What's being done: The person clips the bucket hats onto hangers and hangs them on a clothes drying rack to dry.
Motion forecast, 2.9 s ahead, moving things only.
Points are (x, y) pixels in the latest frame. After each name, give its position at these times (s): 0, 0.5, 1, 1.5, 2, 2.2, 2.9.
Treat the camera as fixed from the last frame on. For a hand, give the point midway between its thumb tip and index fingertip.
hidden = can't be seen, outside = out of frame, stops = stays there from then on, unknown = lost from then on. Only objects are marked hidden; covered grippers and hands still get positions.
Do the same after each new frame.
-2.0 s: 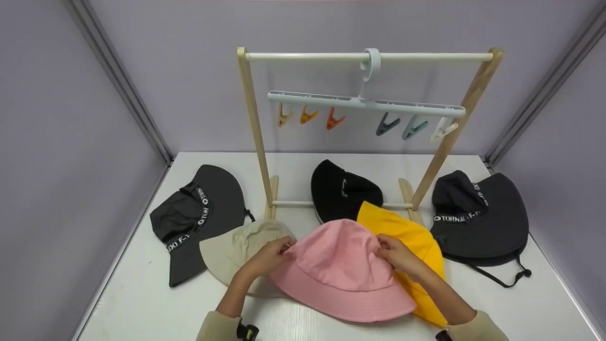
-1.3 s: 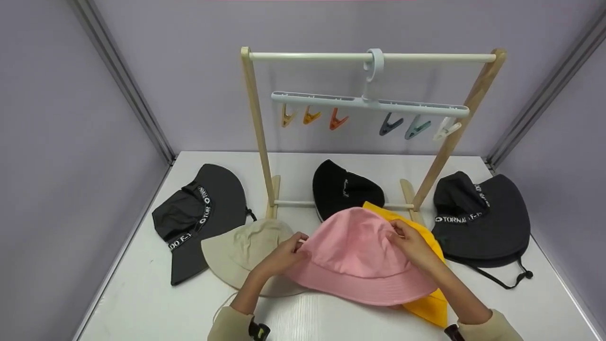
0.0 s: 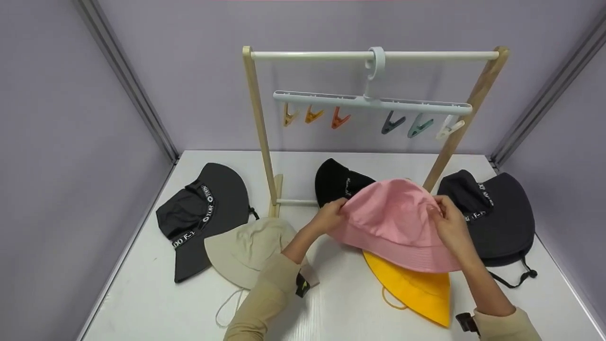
pink bucket hat: (397, 224) (403, 217) (409, 216) (414, 214) (413, 213) (415, 210) (418, 203)
left hand: (346, 211) (358, 199) (383, 177) (407, 168) (413, 168) (415, 166) (420, 156)
right hand: (426, 202) (439, 196) (443, 193) (445, 192) (443, 192) (445, 192) (438, 192)

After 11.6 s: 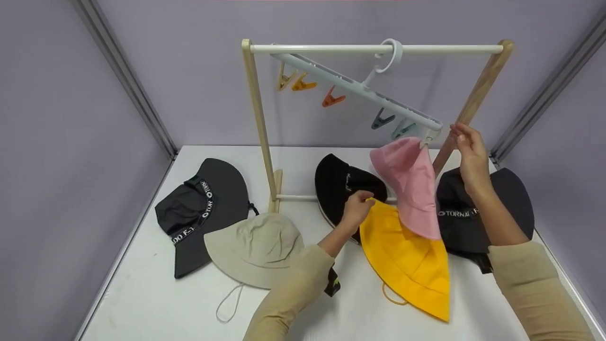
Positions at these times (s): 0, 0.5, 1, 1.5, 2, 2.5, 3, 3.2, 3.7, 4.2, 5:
left hand: (373, 198) (359, 215) (360, 235) (365, 251) (374, 260) (378, 263) (382, 264) (380, 265) (375, 254) (366, 245) (375, 252)
right hand: (456, 129) (463, 182) (461, 230) (448, 251) (455, 264) (451, 268) (427, 269) (425, 274) (426, 271) stops

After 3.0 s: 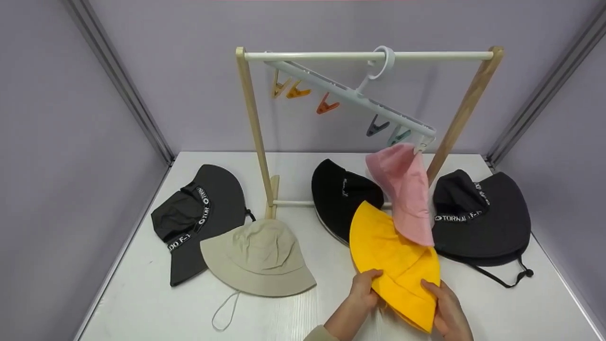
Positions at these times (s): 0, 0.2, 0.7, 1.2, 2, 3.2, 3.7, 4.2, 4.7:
yellow bucket hat: (398, 263) (398, 264) (398, 264) (395, 264) (403, 274) (387, 250) (386, 237) (379, 239) (376, 232)
left hand: (378, 270) (377, 271) (372, 260) (362, 251) (371, 258) (357, 253) (381, 203) (387, 192) (378, 196)
right hand: (424, 275) (422, 280) (423, 277) (419, 273) (422, 274) (399, 256) (393, 241) (384, 238) (377, 239)

